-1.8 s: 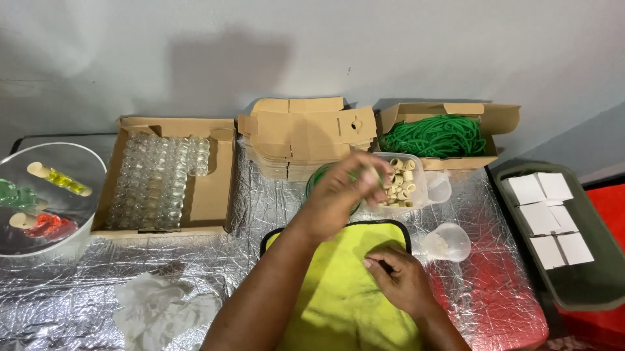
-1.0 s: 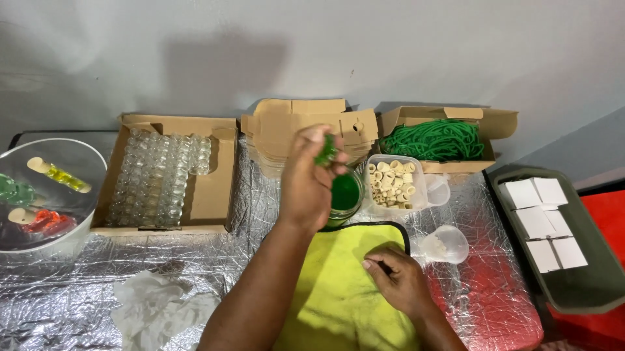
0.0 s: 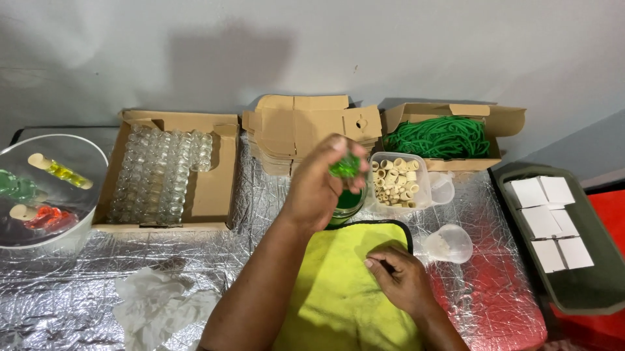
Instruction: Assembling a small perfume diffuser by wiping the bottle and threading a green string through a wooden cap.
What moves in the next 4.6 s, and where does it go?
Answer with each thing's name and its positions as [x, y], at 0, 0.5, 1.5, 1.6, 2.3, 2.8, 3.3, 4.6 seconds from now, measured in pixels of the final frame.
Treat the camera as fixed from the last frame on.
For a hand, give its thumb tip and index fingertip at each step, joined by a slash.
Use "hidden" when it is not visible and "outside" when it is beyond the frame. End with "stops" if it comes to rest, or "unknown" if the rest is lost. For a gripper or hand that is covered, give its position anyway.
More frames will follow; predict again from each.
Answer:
small glass bottle of green liquid: [344, 167] [393, 201] [360, 256] [357, 257] [352, 245] stops
wooden bottle cap: hidden hidden hidden hidden hidden [408, 201] [398, 290] [396, 299]
left hand: [339, 142]/[359, 156] [392, 181]/[410, 188] [377, 265]/[375, 247] [373, 267]/[370, 249] [359, 252]/[356, 234] [382, 274]/[373, 246] [392, 283]/[406, 273] [398, 304]/[402, 293]
right hand: [368, 263]/[368, 262] [372, 265]/[371, 264] [421, 261]/[417, 256] [435, 239]/[429, 230] [402, 174]/[397, 164] [413, 203]/[406, 201] [401, 293]/[390, 286] [543, 127]/[536, 121]

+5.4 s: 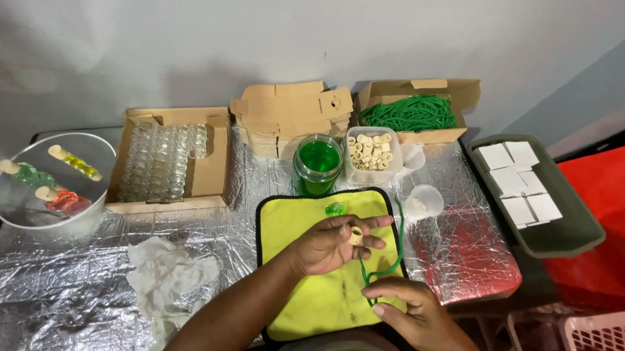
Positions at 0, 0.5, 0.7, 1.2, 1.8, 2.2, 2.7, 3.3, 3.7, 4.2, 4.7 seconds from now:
wooden bottle cap: [355, 235] [354, 304] [363, 277] [334, 238] [342, 269] [344, 265] [337, 250] [337, 249] [340, 241] [347, 176] [337, 132]
green string: [389, 270] [376, 279] [374, 306] [358, 293] [379, 293] [374, 297] [362, 301] [361, 302] [360, 302] [377, 251] [368, 181]
left hand: [351, 230]/[368, 232] [355, 294]/[368, 307] [358, 268]/[372, 276] [330, 232]/[341, 231] [336, 263]/[352, 265] [337, 253]/[354, 259] [328, 239]/[348, 247] [327, 236]/[348, 246] [335, 238]/[350, 227] [340, 177]/[353, 159] [334, 136]/[342, 118]
right hand: [373, 305]/[364, 295] [386, 323]/[379, 319] [378, 348]/[372, 347] [391, 336]/[382, 332] [416, 273]/[416, 250] [409, 263]/[406, 243] [404, 258]/[400, 241] [400, 257]/[395, 242] [402, 251]/[399, 239] [371, 202]/[373, 191] [366, 132]/[367, 122]

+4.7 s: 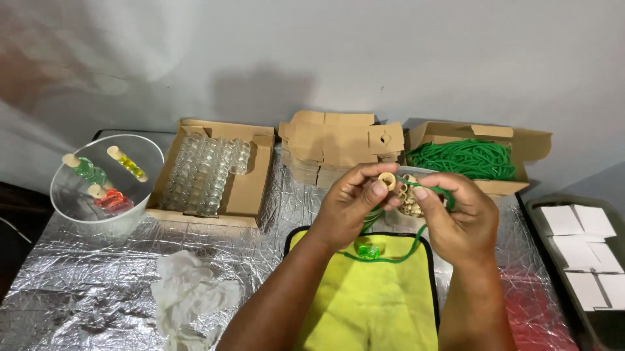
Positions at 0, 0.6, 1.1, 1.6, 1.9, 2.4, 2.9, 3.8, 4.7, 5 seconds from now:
green string: [416, 242] [424, 225] [420, 229] [417, 227] [417, 228] [416, 229] [415, 230] stops
left hand: [383, 186]/[394, 166] [387, 190]/[385, 167] [391, 195]/[392, 171] [393, 195]/[397, 173] [392, 193]/[395, 171] [399, 200]/[402, 172] [395, 199]/[399, 173] [395, 200]/[398, 174] [397, 198]/[399, 174] [398, 196]/[399, 175]
right hand: [420, 186]/[422, 176] [429, 186]/[427, 180] [420, 188]/[418, 184] [421, 185]/[422, 181] [419, 187]/[419, 183] [416, 191]/[416, 185] [412, 194]/[413, 187] [413, 194]/[414, 188] [406, 193]/[408, 184] [406, 192]/[411, 175]

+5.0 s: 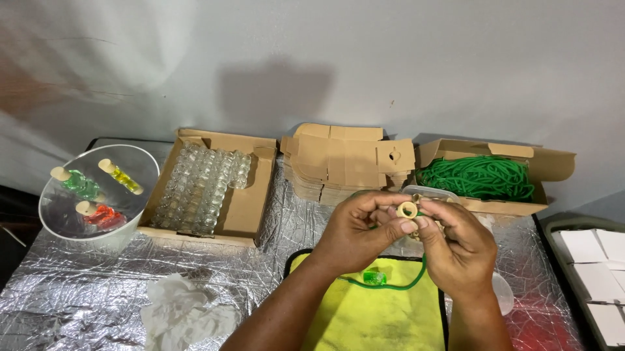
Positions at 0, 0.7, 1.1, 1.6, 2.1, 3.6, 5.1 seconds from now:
wooden bottle cap: [408, 210] [408, 211] [406, 214] [404, 217] [407, 220] [413, 222] [422, 220]
left hand: [410, 226]/[411, 202] [400, 213]/[409, 198] [394, 211]/[398, 212] [392, 215]/[391, 218] [394, 217]/[389, 219] [399, 214]/[383, 229] [381, 195]/[380, 212]
right hand: [419, 221]/[424, 203] [418, 221]/[416, 209] [416, 225]/[414, 212] [415, 226]/[412, 213] [419, 228]/[414, 216] [407, 232]/[406, 209] [431, 218]/[415, 205]

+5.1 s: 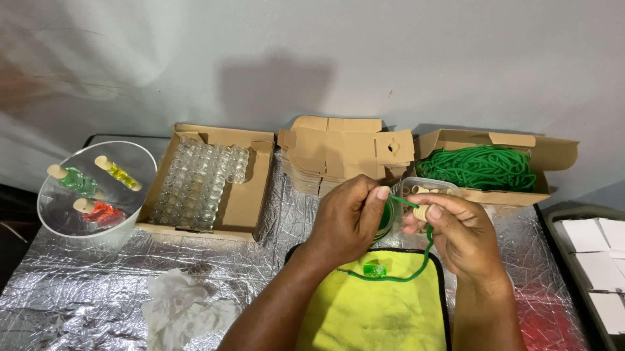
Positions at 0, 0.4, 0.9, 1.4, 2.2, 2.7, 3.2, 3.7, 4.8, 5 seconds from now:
wooden bottle cap: [422, 213] [431, 209] [425, 211] [429, 207] [442, 204] [453, 204] [473, 200] [480, 200] [525, 187] [523, 189]
green string: [429, 248] [429, 241] [423, 239] [433, 232] [447, 222] [455, 218] [459, 192] [457, 190] [473, 176] [463, 176]
left hand: [380, 189]/[379, 206] [374, 184]/[374, 201] [366, 177]/[369, 195] [348, 168]/[353, 186] [343, 164]/[347, 183] [337, 161]/[331, 185] [329, 158]/[326, 181] [322, 154]/[320, 178] [338, 162]/[332, 182] [326, 155]/[320, 180]
right hand: [431, 211]/[415, 198] [445, 206]/[423, 193] [478, 196]/[420, 201] [491, 190]/[423, 195] [512, 188]/[437, 190] [519, 181]/[448, 195] [539, 179]/[471, 190] [540, 180]/[477, 191] [550, 178]/[524, 177] [548, 178]/[524, 180]

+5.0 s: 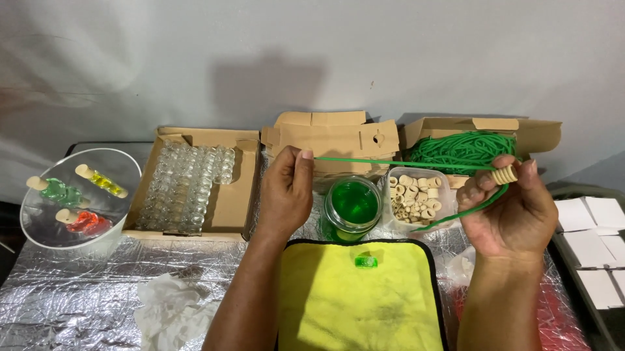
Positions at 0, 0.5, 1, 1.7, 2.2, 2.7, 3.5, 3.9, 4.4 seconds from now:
wooden bottle cap: [504, 175] [517, 192] [475, 178] [504, 205] [425, 317] [418, 315] stops
green string: [444, 165] [483, 187] [455, 176] [480, 255] [382, 323] [374, 326] stops
left hand: [307, 152]/[303, 177] [368, 246]/[360, 246] [428, 240]/[440, 227] [427, 297]/[435, 300] [341, 331]/[341, 319] [339, 338]/[338, 316] [336, 338]/[336, 326] stops
right hand: [527, 163]/[505, 166] [550, 192]/[508, 177] [507, 173]/[460, 159] [531, 195]/[491, 182] [423, 318]/[420, 302] [449, 262]/[438, 244] [403, 216]/[416, 224] [405, 217]/[408, 228] [406, 217]/[404, 228]

